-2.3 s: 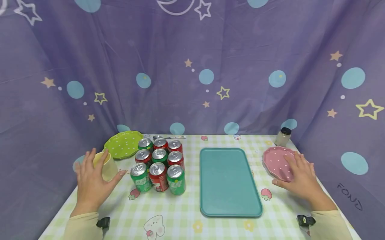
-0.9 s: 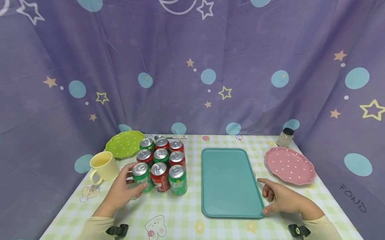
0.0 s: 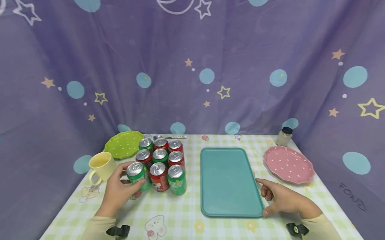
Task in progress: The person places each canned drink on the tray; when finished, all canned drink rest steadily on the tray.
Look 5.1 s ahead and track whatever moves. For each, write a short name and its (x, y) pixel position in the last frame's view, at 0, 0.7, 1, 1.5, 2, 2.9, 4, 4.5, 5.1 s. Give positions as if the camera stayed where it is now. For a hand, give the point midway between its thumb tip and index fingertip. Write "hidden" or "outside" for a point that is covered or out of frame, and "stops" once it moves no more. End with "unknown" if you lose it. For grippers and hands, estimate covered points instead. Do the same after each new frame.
green soda can: (138, 176) (135, 162) (155, 155) (198, 148) (227, 156) (238, 156) (243, 155) stops
left hand: (136, 171) (128, 161) (148, 151) (193, 144) (224, 151) (236, 151) (240, 149) (238, 147) (185, 153)

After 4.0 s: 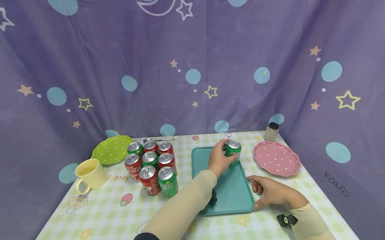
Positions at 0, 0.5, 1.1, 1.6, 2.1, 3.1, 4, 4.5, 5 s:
red cola can: (150, 181) (150, 181) (150, 181) (150, 181) (149, 181) (149, 181) (142, 169) (168, 155) (205, 152)
left hand: (229, 147) (227, 145) (174, 154) (142, 168) (147, 173) (147, 177) (139, 167) (165, 152) (201, 146)

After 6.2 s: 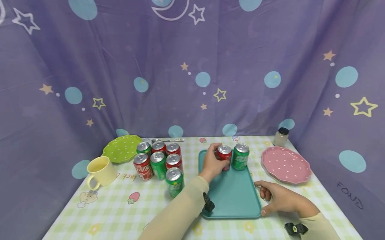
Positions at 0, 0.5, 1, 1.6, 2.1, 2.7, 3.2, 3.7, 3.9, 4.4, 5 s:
green soda can: (175, 182) (175, 182) (175, 182) (175, 182) (175, 182) (173, 183) (174, 183) (181, 176) (188, 171) (204, 160) (208, 159)
left hand: (221, 152) (222, 151) (221, 148) (198, 155) (175, 172) (173, 178) (173, 179) (178, 171) (185, 166) (200, 155) (203, 153)

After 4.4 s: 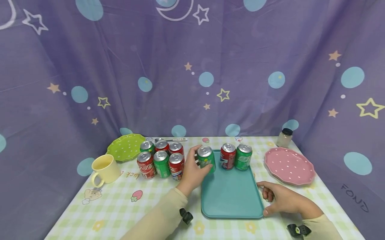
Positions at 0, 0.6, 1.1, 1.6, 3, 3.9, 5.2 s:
green soda can: (206, 160) (210, 159) (211, 157) stops
red cola can: (146, 165) (146, 165) (146, 165) (146, 165) (146, 165) (146, 165) (137, 156)
left hand: (202, 155) (206, 152) (208, 150) (208, 150) (136, 156) (142, 161) (132, 154)

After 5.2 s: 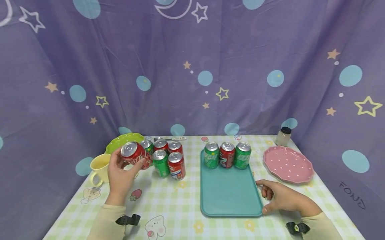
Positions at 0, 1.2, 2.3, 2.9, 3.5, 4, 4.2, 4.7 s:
red cola can: (136, 155) (220, 165) (248, 170) stops
left hand: (131, 153) (218, 161) (245, 165) (244, 164) (216, 157) (160, 152) (154, 155) (157, 159)

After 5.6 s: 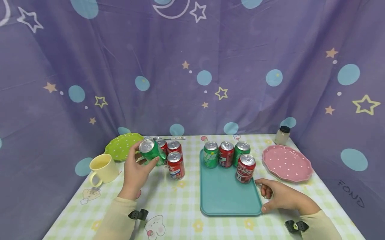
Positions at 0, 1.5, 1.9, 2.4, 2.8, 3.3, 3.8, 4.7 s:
green soda can: (152, 153) (225, 167) (227, 167) stops
left hand: (147, 149) (222, 163) (224, 162) (224, 162) (201, 153) (171, 160) stops

